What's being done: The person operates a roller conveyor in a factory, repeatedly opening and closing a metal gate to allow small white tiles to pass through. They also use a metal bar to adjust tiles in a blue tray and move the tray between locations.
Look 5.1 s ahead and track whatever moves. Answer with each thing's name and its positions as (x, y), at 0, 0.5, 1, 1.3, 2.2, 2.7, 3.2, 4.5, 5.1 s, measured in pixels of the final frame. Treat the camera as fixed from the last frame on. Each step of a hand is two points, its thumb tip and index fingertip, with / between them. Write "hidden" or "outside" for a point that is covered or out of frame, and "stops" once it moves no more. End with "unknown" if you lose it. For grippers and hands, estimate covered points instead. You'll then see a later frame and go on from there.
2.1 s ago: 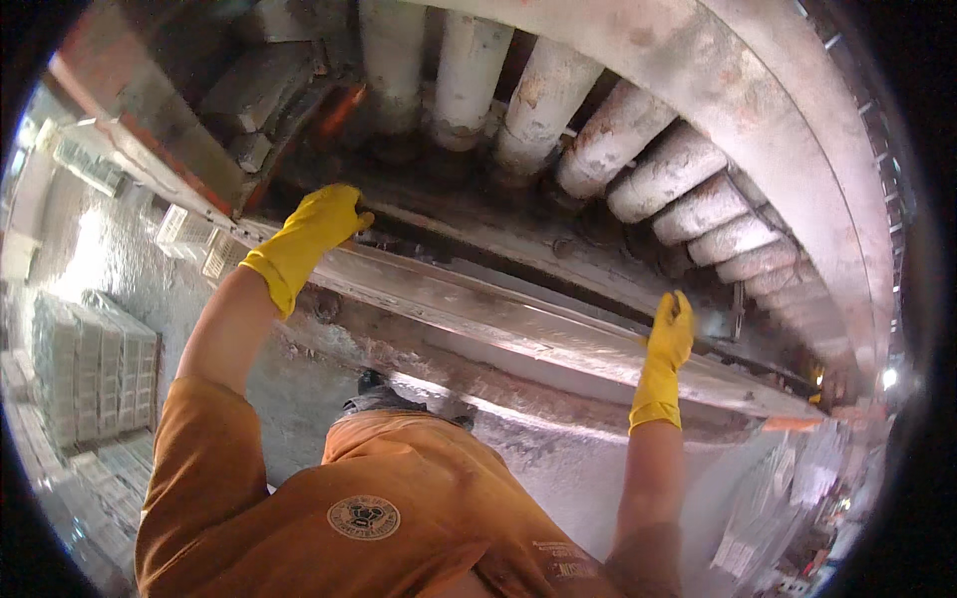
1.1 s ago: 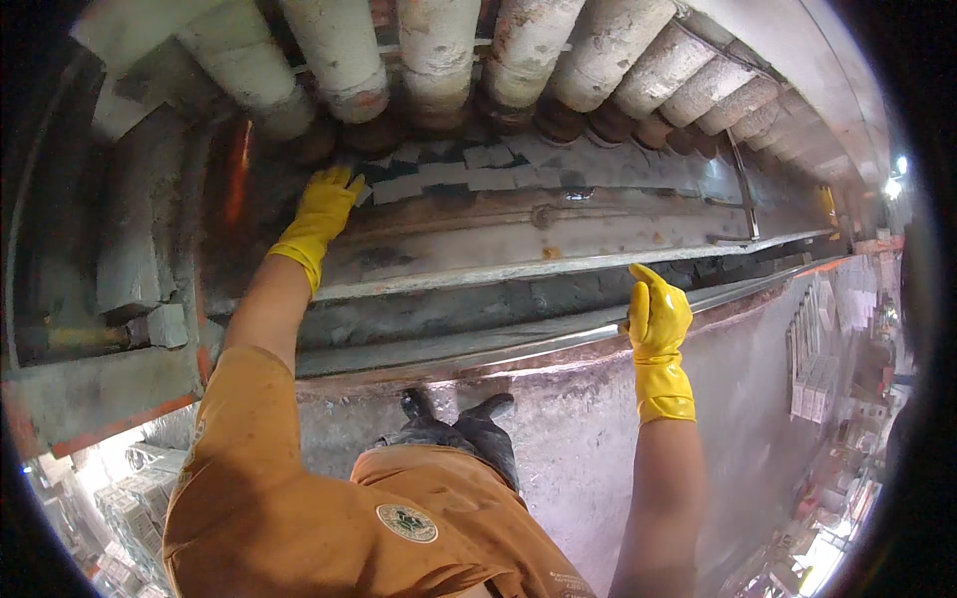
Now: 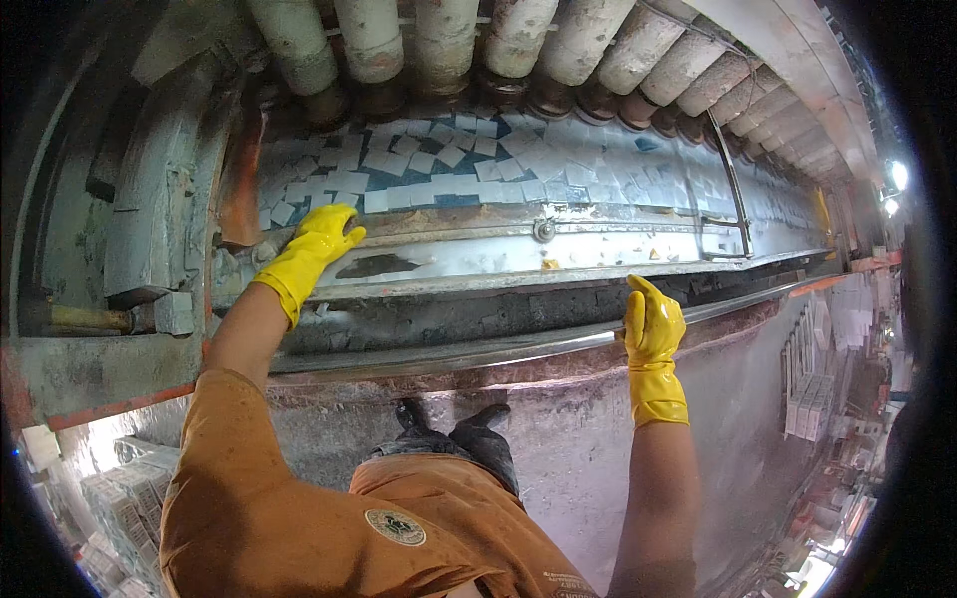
long hinged steel gate panel: (553, 341) (549, 343) (551, 343) (549, 342) (541, 332) (529, 291) (532, 273) (594, 325) (568, 343)
left hand: (360, 234)/(349, 210) (373, 250)/(348, 209) (314, 227)/(291, 202) (337, 247)/(320, 214) (291, 247)/(283, 219) (338, 285)/(341, 263) (372, 298)/(350, 271) (494, 337)/(471, 309) (453, 252)/(445, 209)
right hand: (633, 292)/(635, 280) (635, 291)/(635, 280) (635, 293)/(635, 280) (635, 292)/(636, 280) (634, 271)/(634, 257) (627, 224)/(627, 215) (615, 196)/(620, 204) (619, 256)/(620, 251) (646, 300)/(643, 289)

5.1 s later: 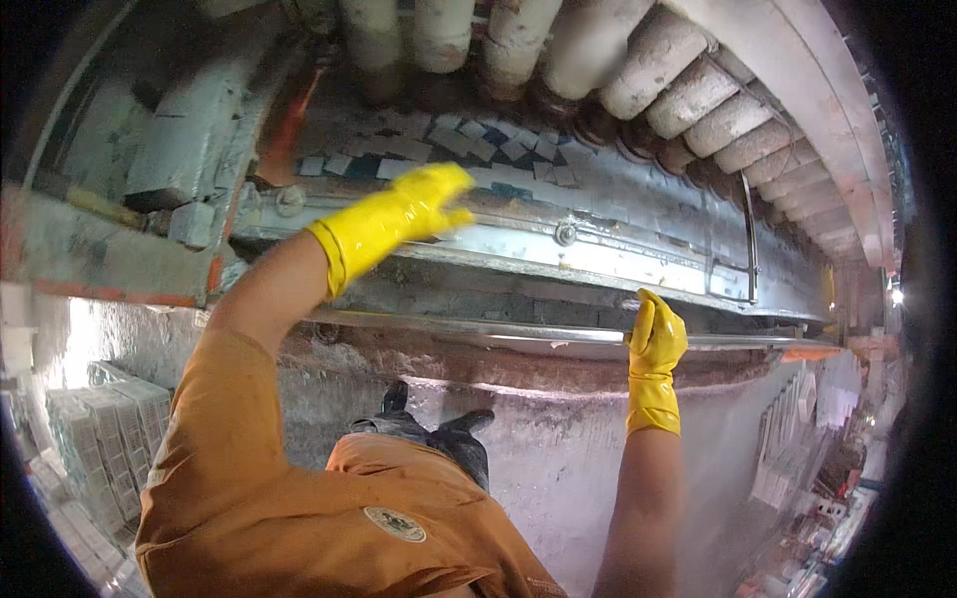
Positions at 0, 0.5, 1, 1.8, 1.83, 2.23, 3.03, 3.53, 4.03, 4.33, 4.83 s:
long hinged steel gate panel: (561, 333) (573, 344) (567, 343) (609, 336) (612, 337) (669, 353) (688, 363) (686, 363) (699, 359) (702, 354) (700, 344)
left hand: (464, 221)/(465, 181) (388, 171)/(384, 138) (410, 192)/(382, 152) (582, 360)/(586, 313) (586, 356)/(591, 311) (602, 331)/(592, 307) (590, 318)/(579, 276) (592, 304)/(578, 263) (583, 311)/(577, 261) (577, 323)/(572, 270) (571, 325)/(570, 269)
right hand: (646, 302)/(644, 293) (643, 313)/(644, 301) (640, 311)/(644, 300) (635, 302)/(640, 293) (634, 301)/(639, 291) (622, 288)/(632, 277) (525, 592)/(527, 588) (503, 541)/(502, 536) (538, 537)/(535, 533) (593, 525)/(587, 522) (600, 510)/(595, 510)

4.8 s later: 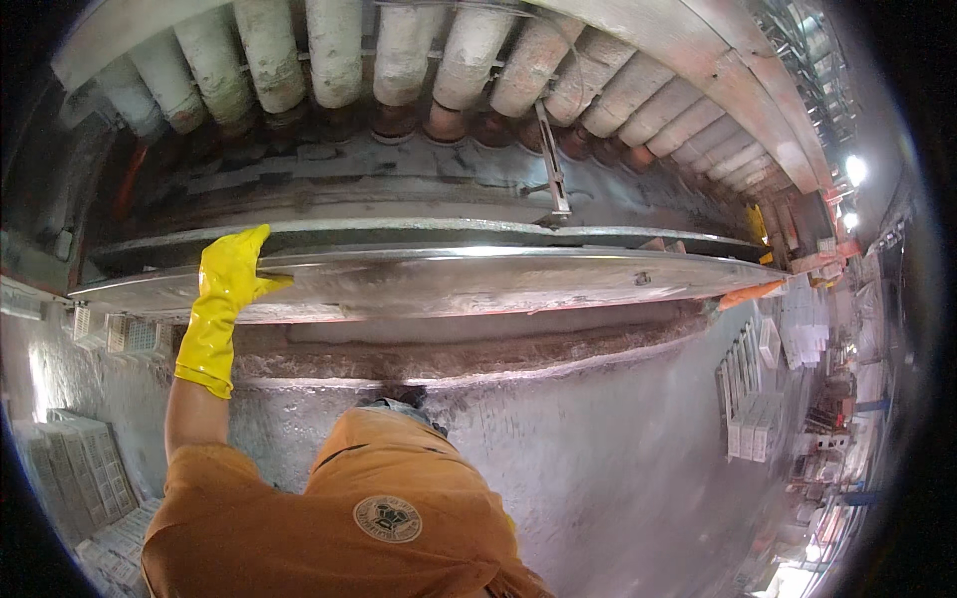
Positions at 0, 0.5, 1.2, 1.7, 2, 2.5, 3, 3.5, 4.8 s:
long hinged steel gate panel: (486, 281) (475, 279) (474, 281) (475, 280) (495, 281) (520, 281) (597, 220) stops
left hand: (282, 280)/(264, 226) (282, 280)/(265, 224) (283, 283)/(265, 228) (283, 276)/(266, 223) (280, 276)/(266, 221) (270, 271)/(256, 216) (485, 288)/(506, 245) (584, 267)/(601, 230) (712, 316)/(715, 302)
right hand: (493, 502)/(489, 503) (521, 463)/(514, 464) (503, 497)/(496, 503) (504, 482)/(499, 484) (497, 496)/(492, 498) (495, 475)/(490, 475) (512, 487)/(517, 491) (472, 538)/(481, 532) (646, 481)/(637, 484)

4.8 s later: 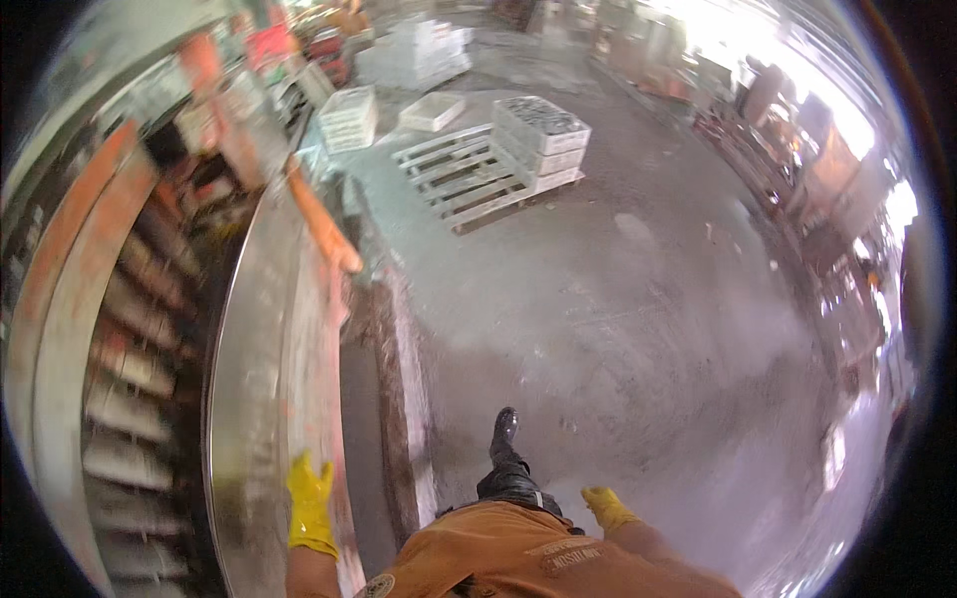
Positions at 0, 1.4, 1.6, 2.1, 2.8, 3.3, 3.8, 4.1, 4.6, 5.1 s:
black electric air blower with long nozzle: hidden hidden hidden (146, 193) (146, 193) (146, 193) (140, 208) (166, 183) (257, 118) (250, 122)
left hand: (329, 466)/(309, 452) (353, 245)/(357, 248) (361, 245)/(357, 243) (305, 187)/(292, 197) (226, 228)/(211, 240) (236, 220)/(226, 237) (232, 214)/(222, 230) (232, 215)/(223, 232) (229, 221)/(221, 236) (233, 215)/(230, 233)
right hand: (582, 492)/(585, 494) (524, 297)/(533, 308) (505, 218)/(510, 229) (439, 145)/(440, 149) (297, 143)/(296, 152) (222, 169)/(221, 179) (126, 196)/(127, 211) (158, 174)/(161, 188) (263, 106)/(269, 108) (255, 118)/(261, 116)

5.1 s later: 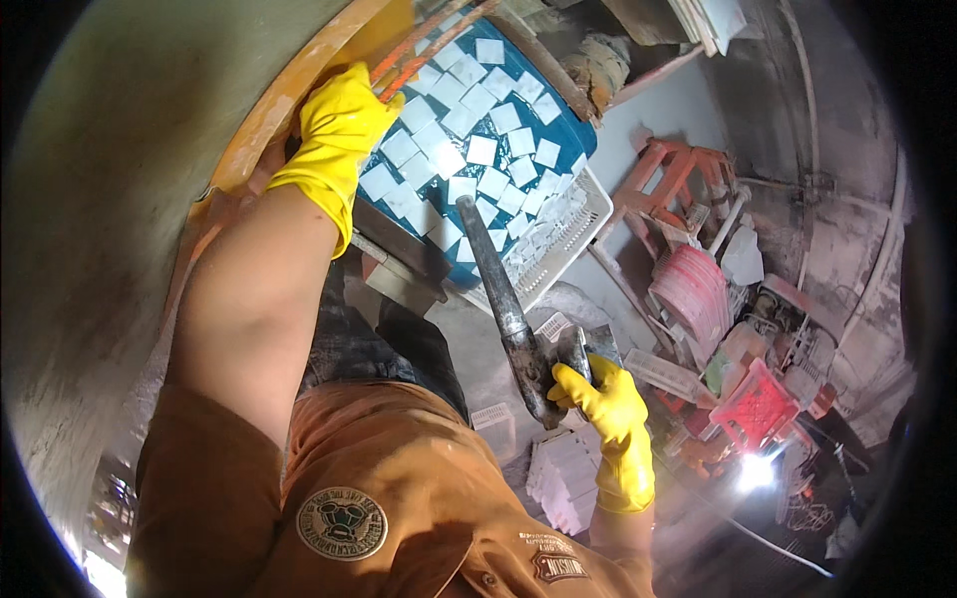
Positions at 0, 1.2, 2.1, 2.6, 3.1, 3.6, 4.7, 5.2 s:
black electric air blower with long nozzle: (538, 366) (542, 330) (525, 342) (511, 350) (490, 368) (462, 388) (408, 415) (402, 419)
left hand: (399, 96)/(361, 68) (395, 102)/(361, 85) (395, 95)/(361, 76) (396, 95)/(360, 77) (395, 88)/(358, 73) (392, 85)/(357, 69) (391, 74)/(361, 58) (391, 69)/(381, 38)
right hand: (562, 372)/(565, 377) (570, 326)/(574, 339) (558, 343)/(560, 354) (543, 349)/(548, 360) (521, 367)/(524, 380) (493, 389)/(495, 401) (435, 420)/(436, 433) (431, 429)/(429, 435)

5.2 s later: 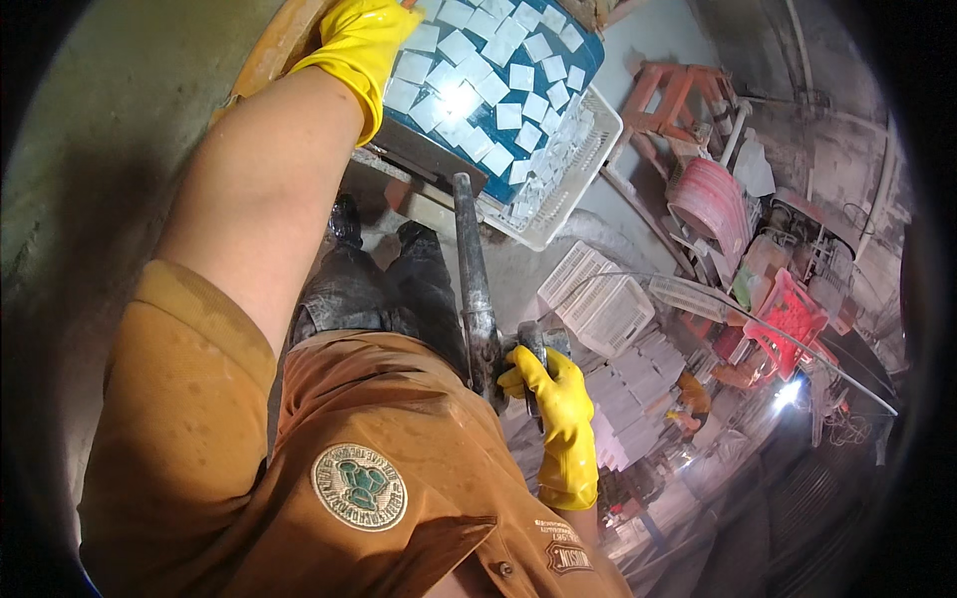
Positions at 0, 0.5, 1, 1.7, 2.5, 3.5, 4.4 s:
black electric air blower with long nozzle: (490, 351) (484, 355) (490, 342) (508, 323) (586, 231) hidden hidden
left hand: (419, 5)/outside (416, 7)/outside outside outside outside outside outside
right hand: (520, 355)/(515, 364) (515, 356)/(507, 366) (515, 340)/(501, 349) (534, 310)/(518, 325) (594, 247)/(599, 246) unknown

